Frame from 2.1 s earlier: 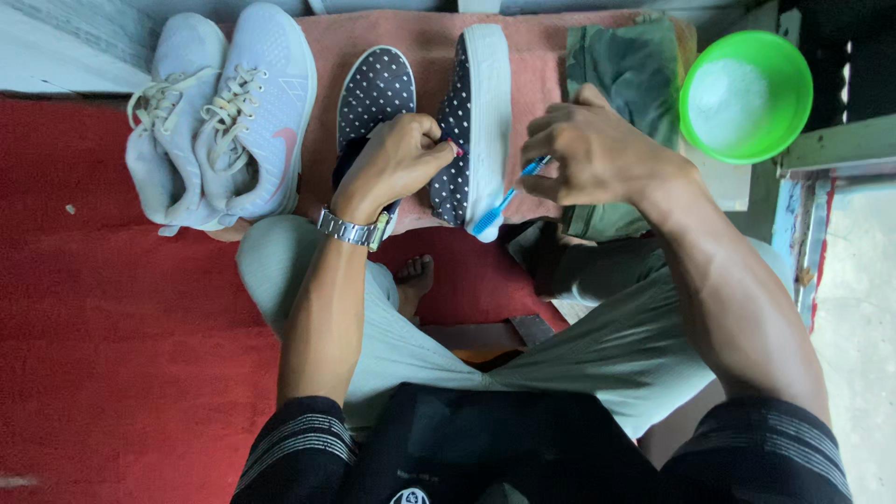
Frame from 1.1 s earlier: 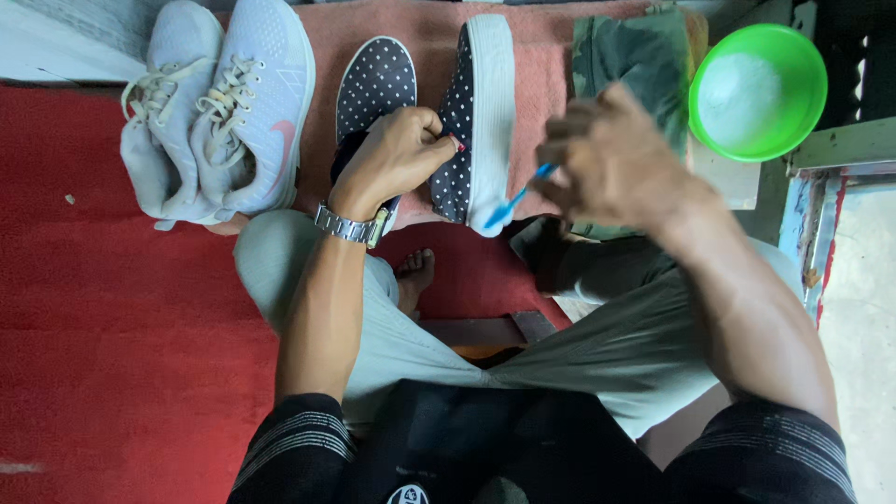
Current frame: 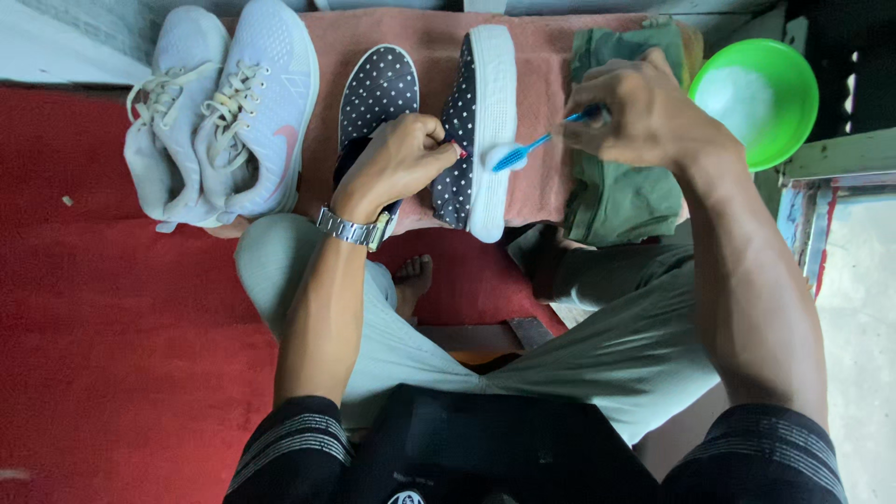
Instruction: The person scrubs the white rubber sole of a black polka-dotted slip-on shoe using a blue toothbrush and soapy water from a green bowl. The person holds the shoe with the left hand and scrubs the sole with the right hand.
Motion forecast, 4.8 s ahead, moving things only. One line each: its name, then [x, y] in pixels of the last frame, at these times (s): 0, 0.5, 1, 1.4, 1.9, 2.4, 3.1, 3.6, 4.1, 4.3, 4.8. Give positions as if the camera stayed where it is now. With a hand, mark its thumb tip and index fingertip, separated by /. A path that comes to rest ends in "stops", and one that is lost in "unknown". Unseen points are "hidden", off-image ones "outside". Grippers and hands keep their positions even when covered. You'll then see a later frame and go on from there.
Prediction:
blue toothbrush: [540, 140] [529, 158] [540, 117] [542, 100] [532, 111] [528, 83] [525, 71] [537, 24] [525, 47] [529, 21] [527, 21]
left hand: [456, 148]/[423, 162] [458, 147]/[421, 159] [457, 144]/[445, 154] [456, 146]/[427, 163] [458, 150]/[431, 166] [456, 149]/[421, 163] [458, 150]/[426, 165] stops
right hand: [568, 134]/[579, 134] [554, 154]/[555, 149] [559, 109]/[565, 104] [569, 95]/[566, 81] [556, 109]/[558, 98] [546, 76]/[564, 83] [539, 62]/[558, 65] [558, 16]/[569, 26] [543, 42]/[553, 44] [551, 17]/[562, 24] [552, 15]/[570, 35]

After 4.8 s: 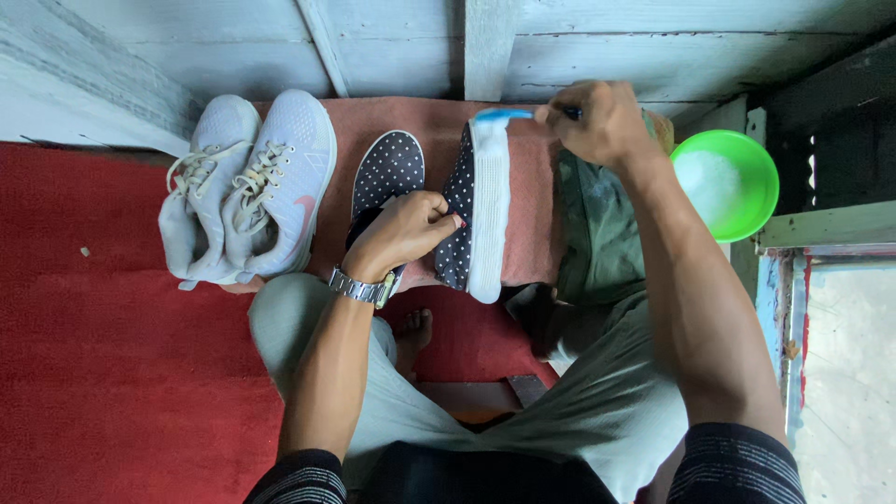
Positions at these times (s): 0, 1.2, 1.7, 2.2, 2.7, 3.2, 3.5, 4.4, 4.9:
blue toothbrush: [521, 113] [516, 118] [523, 112] [519, 130] [524, 118] [520, 137] [520, 138] [525, 142] [521, 231]
left hand: [461, 221]/[437, 234] [456, 219]/[450, 222] stops
right hand: [542, 110]/[558, 125] [548, 114]/[539, 111] [559, 110]/[550, 115] [557, 127]/[541, 126] [563, 117]/[546, 108] [553, 134]/[537, 124] [550, 138]/[535, 129] [556, 144]/[544, 145] [545, 224]/[533, 220]

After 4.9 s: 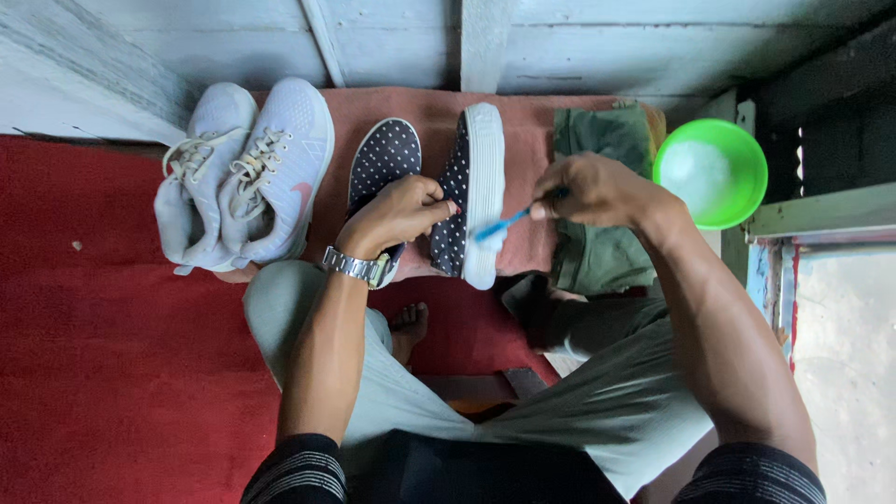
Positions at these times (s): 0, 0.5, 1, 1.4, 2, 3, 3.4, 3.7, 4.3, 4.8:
blue toothbrush: [514, 218] [729, 173] [719, 183] [716, 195] [709, 186] [700, 99] [529, 98] [519, 101] [510, 107] [520, 92]
left hand: [449, 209]/[442, 209] [456, 209]/[433, 224] stops
right hand: [537, 211]/[525, 208] [780, 198]/[751, 188] [762, 209]/[731, 192] [740, 224]/[727, 209] [763, 218]/[728, 203] [746, 145]/[717, 111] [557, 105]/[561, 121] [563, 107]/[547, 110] [555, 114]/[538, 119] [556, 99]/[550, 105]

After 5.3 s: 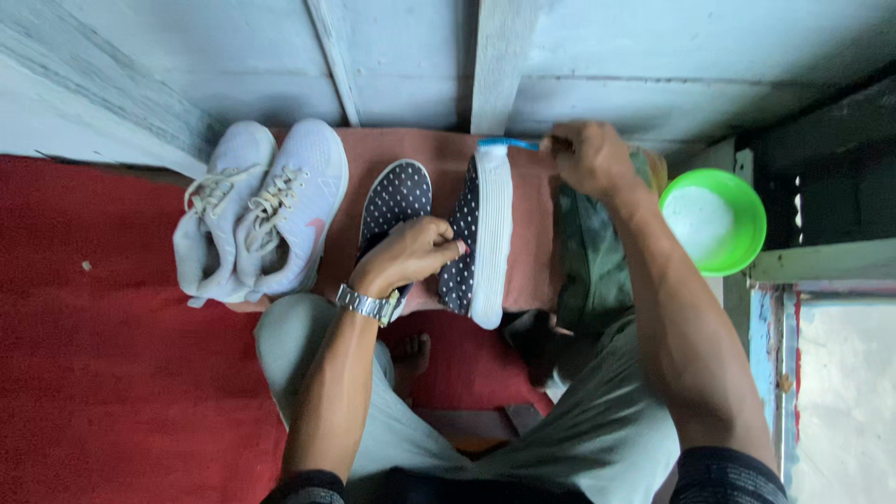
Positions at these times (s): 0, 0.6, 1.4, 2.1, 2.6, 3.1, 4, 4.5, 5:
blue toothbrush: [522, 143] [518, 146] [518, 148] [521, 154] [521, 161] [519, 166] stops
right hand: [558, 148]/[560, 155] [556, 148]/[541, 140] [559, 148]/[538, 147] [563, 151]/[542, 144] [562, 159]/[540, 153] [555, 162]/[535, 155] [544, 166]/[535, 163] [546, 168]/[538, 167] [549, 168]/[543, 160]

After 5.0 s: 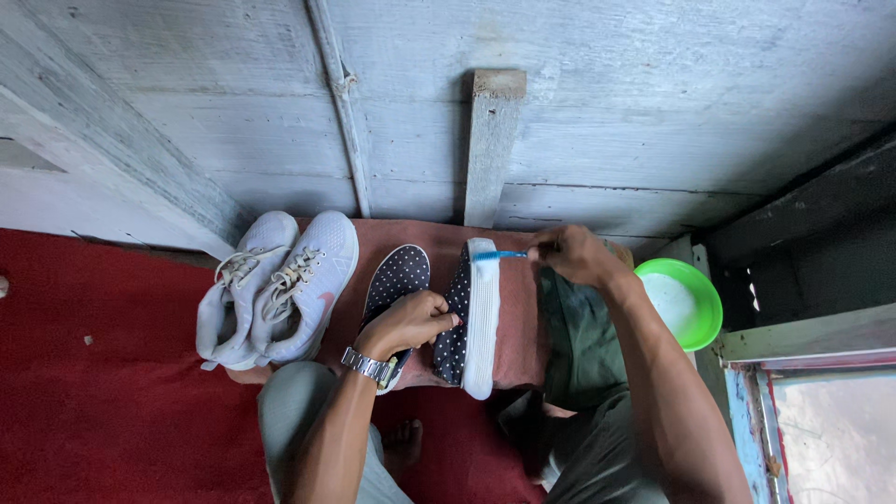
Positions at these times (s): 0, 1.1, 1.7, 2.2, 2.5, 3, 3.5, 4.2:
blue toothbrush: [508, 255] [510, 271] [514, 273] [514, 271] [514, 278] [520, 273] [516, 286] [515, 279]
right hand: [531, 252]/[526, 246] [535, 265]/[524, 261] [539, 263]/[527, 264] [542, 268]/[526, 269] [550, 273]/[525, 277] [550, 270]/[533, 274] [546, 285]/[529, 285] [557, 277]/[531, 280]

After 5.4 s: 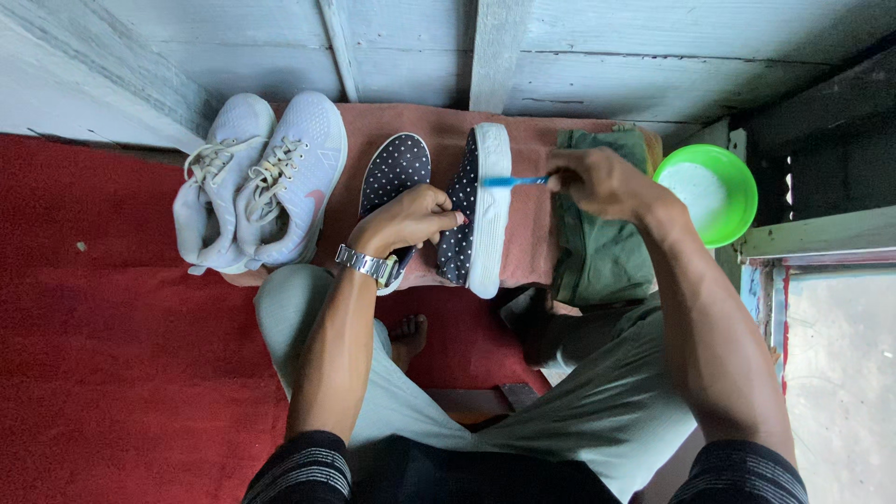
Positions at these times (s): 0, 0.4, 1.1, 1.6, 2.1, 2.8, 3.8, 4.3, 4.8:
blue toothbrush: [525, 181] [527, 189] [524, 208] [529, 196] [517, 226] [519, 224] [521, 228] [518, 253] [515, 302]
right hand: [571, 176]/[543, 181] [570, 188]/[556, 198] [561, 202]/[543, 209] [566, 191]/[538, 192] [552, 212]/[528, 211] [563, 216]/[541, 233] [566, 242]/[534, 229] [556, 249]/[526, 246] [551, 306]/[543, 297]

